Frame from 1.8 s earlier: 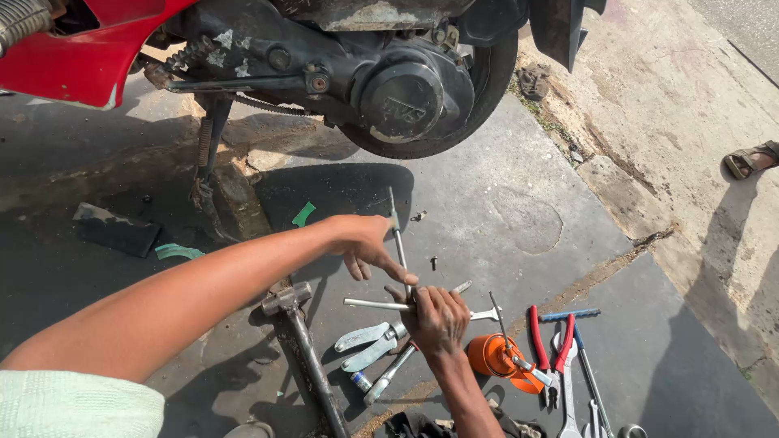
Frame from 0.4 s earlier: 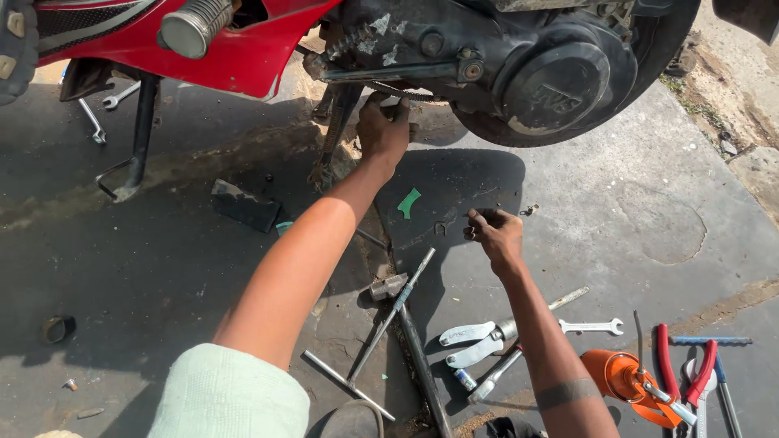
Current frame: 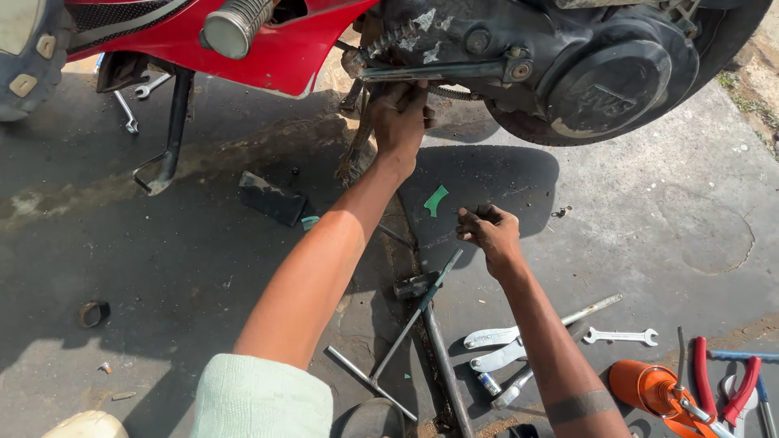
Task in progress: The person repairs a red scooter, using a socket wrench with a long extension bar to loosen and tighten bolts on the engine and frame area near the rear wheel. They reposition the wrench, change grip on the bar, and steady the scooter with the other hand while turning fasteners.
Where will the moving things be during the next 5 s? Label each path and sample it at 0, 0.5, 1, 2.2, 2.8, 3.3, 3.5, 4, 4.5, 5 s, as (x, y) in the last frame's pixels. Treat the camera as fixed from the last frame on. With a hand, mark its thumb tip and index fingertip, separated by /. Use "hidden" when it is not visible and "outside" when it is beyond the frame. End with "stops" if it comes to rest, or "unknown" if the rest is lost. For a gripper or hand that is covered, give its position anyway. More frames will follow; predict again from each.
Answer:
small dark bolt: (463, 215) (480, 202) hidden hidden hidden hidden hidden hidden hidden hidden
small bolt with metal clip: (562, 212) (562, 212) (562, 212) (562, 212) (562, 212) (562, 212) (562, 212) (523, 201) (475, 188) (467, 179)
left hand: (423, 82)/(428, 83) (424, 93)/(422, 106) (422, 96)/(419, 107) (469, 110)/(454, 113) (475, 104)/(453, 110) (467, 142)/(462, 130) (451, 189)/(444, 176) (440, 214)/(432, 200) (470, 203)/(467, 191) (460, 190)/(459, 177)
right hand: (462, 212)/(464, 214) (484, 206)/(482, 203) (527, 137)/(529, 128) (532, 125)/(530, 127) (539, 124)/(526, 122) (512, 235)/(513, 235) (555, 235)/(562, 218) (543, 234)/(544, 223) (491, 184)/(490, 176) (477, 184)/(476, 175)

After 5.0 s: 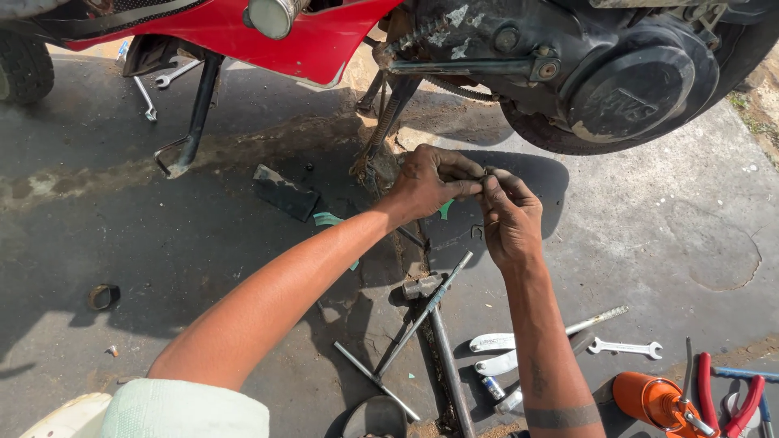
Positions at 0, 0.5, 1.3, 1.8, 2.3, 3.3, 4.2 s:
T-handle socket wrench: (421, 319) (421, 319) (421, 319) (421, 319) (421, 319) (426, 243) (439, 188)
small bolt with metal clip: (484, 176) (452, 163) hidden hidden hidden hidden hidden
left hand: (478, 186)/(477, 174) (393, 85)/(384, 74) (410, 74)/(399, 68) (412, 80)/(395, 70) (413, 84)/(399, 91) (450, 128)/(436, 119) (443, 72)/(449, 80)
right hand: (495, 182)/(493, 173) (450, 144)/(446, 138) (438, 78)/(436, 72) (456, 72)/(443, 81) (470, 203)/(474, 196) (415, 333)/(408, 298) (431, 236)/(434, 200)

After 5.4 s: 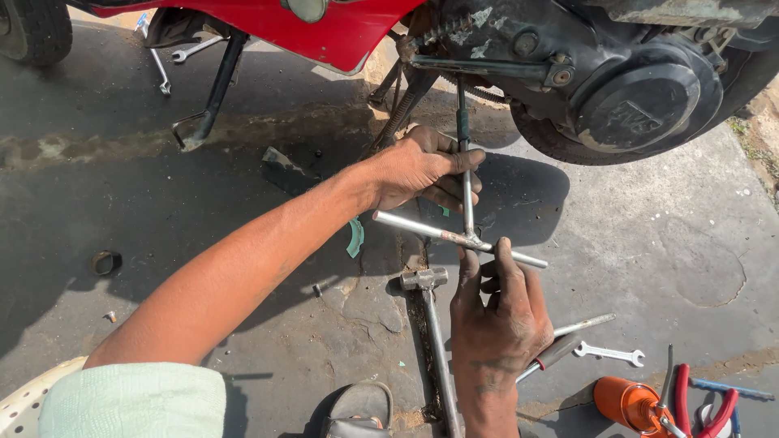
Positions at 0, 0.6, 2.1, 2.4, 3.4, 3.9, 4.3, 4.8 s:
T-handle socket wrench: (467, 189) (463, 183) (473, 166) (473, 173) (476, 161) (476, 169) stops
left hand: (479, 158)/(474, 173) (477, 176)/(475, 181) (487, 182)/(491, 177) (488, 194)/(491, 167) (500, 197)/(494, 176) (497, 191)/(484, 171) (497, 196)/(490, 176) (492, 189)/(491, 178)
right hand: (466, 257)/(511, 234) (466, 256)/(504, 230) (467, 239)/(497, 239) (485, 233)/(484, 242) (485, 241)/(517, 236) (471, 245)/(491, 234) (487, 248)/(516, 229) (472, 239)/(494, 237)

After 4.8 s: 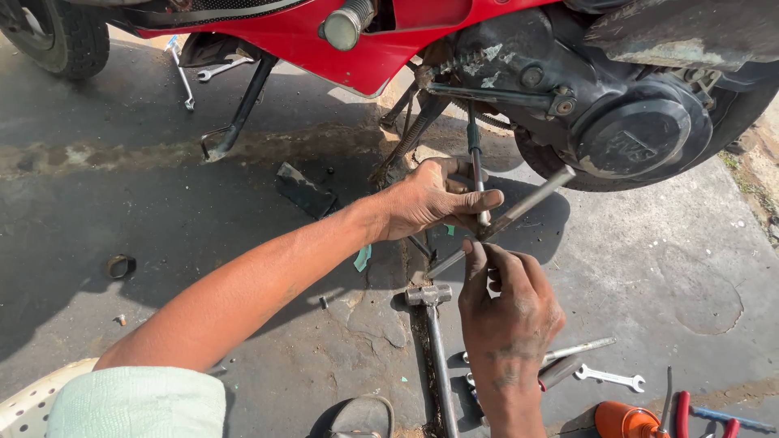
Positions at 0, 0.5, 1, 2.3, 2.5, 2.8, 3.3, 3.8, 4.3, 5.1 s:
T-handle socket wrench: (480, 185) (482, 189) (476, 189) (480, 174) (483, 175) (481, 180) (494, 181) (496, 184) (479, 189) (464, 163)
left hand: (493, 202)/(492, 193) (497, 206)/(496, 188) (491, 207)/(491, 188) (498, 180)/(504, 185) (511, 187)/(504, 190) (513, 187)/(496, 182) (508, 192)/(508, 189) (506, 187)/(503, 188) (501, 183)/(508, 189) (471, 168)/(469, 189)
right hand: (475, 247)/(495, 246) (483, 252)/(480, 274) (477, 248)/(463, 258) (507, 215)/(518, 246) (479, 235)/(503, 225) (489, 241)/(504, 221) (501, 240)/(542, 220) (499, 243)/(511, 253) (484, 237)/(487, 240) (446, 214)/(452, 184)

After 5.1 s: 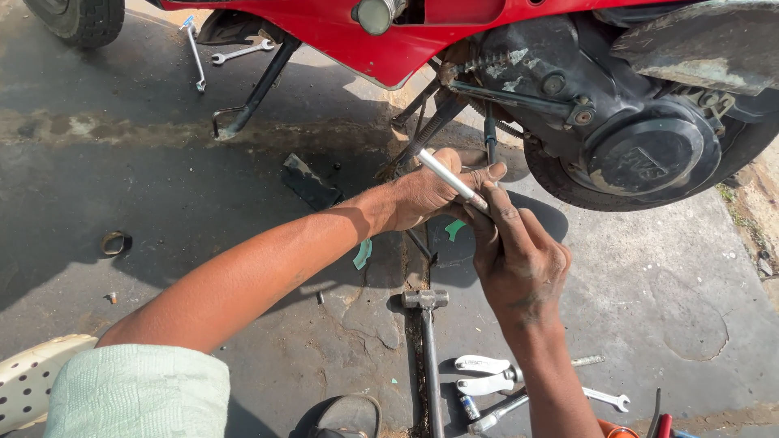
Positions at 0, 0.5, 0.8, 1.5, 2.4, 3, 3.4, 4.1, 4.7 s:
T-handle socket wrench: (491, 170) (474, 173) (475, 176) (466, 231) (477, 196) (460, 259) (512, 248) (518, 242) (529, 243)
left hand: (497, 176)/(490, 197) (432, 139)/(471, 139) (472, 157)/(479, 130) (466, 214)/(462, 263) (463, 260)/(490, 227) (495, 190)/(483, 206) (513, 177)/(509, 165) (526, 168)/(526, 168) (527, 167)/(527, 163)
right hand: (469, 218)/(479, 189) (450, 220)/(455, 194) (458, 204)/(509, 196) (493, 195)/(488, 174) (477, 239)/(500, 217) (455, 305)/(460, 312) (505, 312)/(527, 294) (510, 320)/(515, 285) (534, 290)/(520, 298)

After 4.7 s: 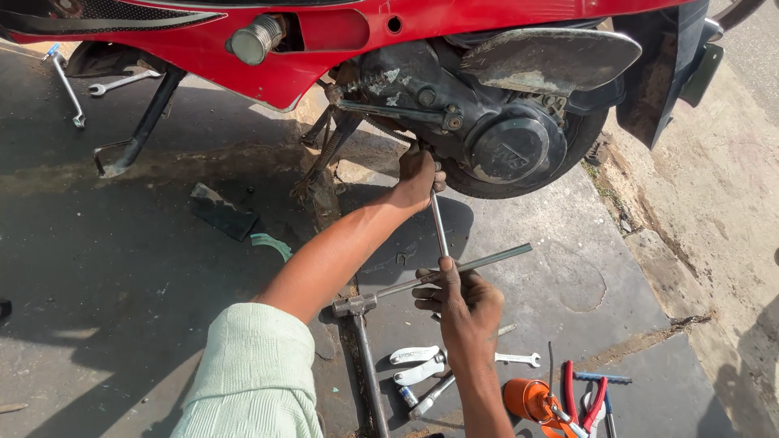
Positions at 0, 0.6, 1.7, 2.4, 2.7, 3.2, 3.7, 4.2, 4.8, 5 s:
right hand: (445, 264)/(436, 273) (452, 285)/(456, 288) (438, 292)/(471, 268) (447, 282)/(444, 298) (440, 282)/(468, 277) (446, 277)/(464, 283) (452, 275)/(433, 294) (449, 281)/(445, 289) (457, 295)/(473, 247) (452, 290)/(480, 254)

